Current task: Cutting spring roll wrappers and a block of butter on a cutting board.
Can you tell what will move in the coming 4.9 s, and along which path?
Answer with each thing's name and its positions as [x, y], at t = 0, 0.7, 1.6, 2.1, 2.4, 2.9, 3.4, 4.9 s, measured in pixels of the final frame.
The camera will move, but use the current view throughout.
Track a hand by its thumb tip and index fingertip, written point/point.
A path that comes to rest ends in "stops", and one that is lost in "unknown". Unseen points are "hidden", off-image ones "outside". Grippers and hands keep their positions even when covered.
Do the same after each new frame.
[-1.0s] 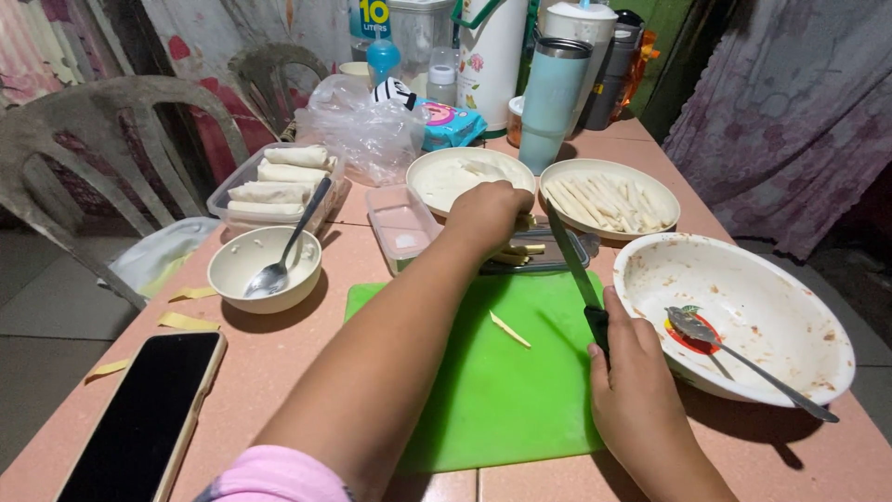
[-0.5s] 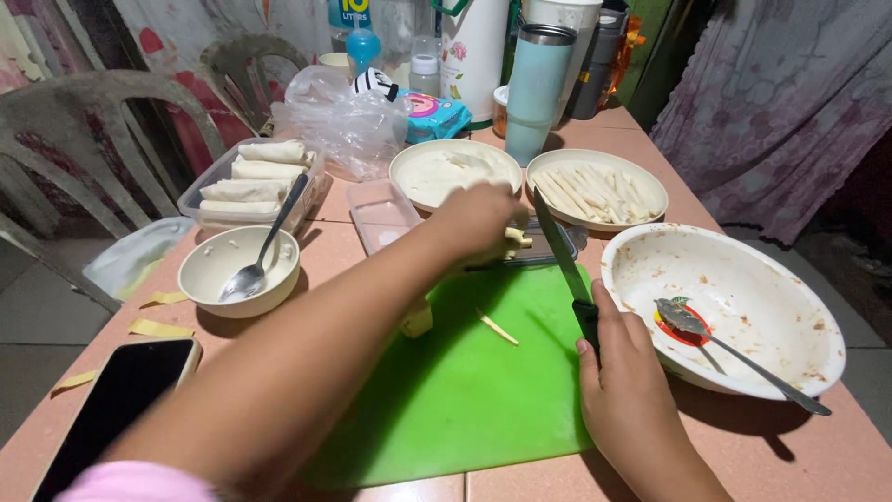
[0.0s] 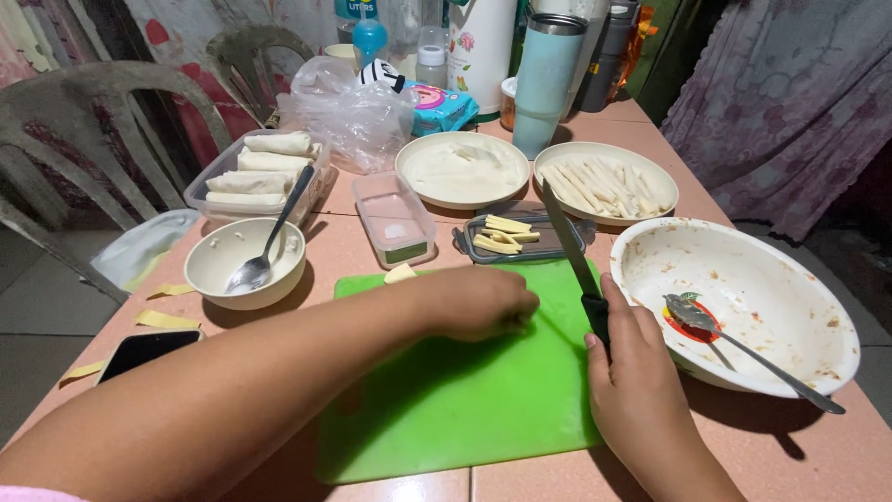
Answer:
black-handled kitchen knife: [581, 269] [580, 271] [439, 290] [427, 294] [427, 296] [432, 298] [475, 258] [439, 308]
block of butter: [401, 276] [401, 276] [395, 297] [395, 295] [397, 294] [404, 293] [397, 273] [397, 205]
left hand: [517, 329]/[518, 316] [487, 216]/[505, 198] [438, 316]/[397, 257] [436, 317]/[395, 261] [435, 317]/[396, 262] [435, 316]/[396, 260] [430, 294]/[384, 247] [378, 217]/[383, 218]
right hand: [589, 338]/[607, 278] [587, 338]/[608, 277] [483, 338]/[465, 285] [467, 342]/[448, 293] [470, 345]/[447, 294] [476, 350]/[455, 297] [495, 302]/[495, 255] [473, 337]/[461, 292]

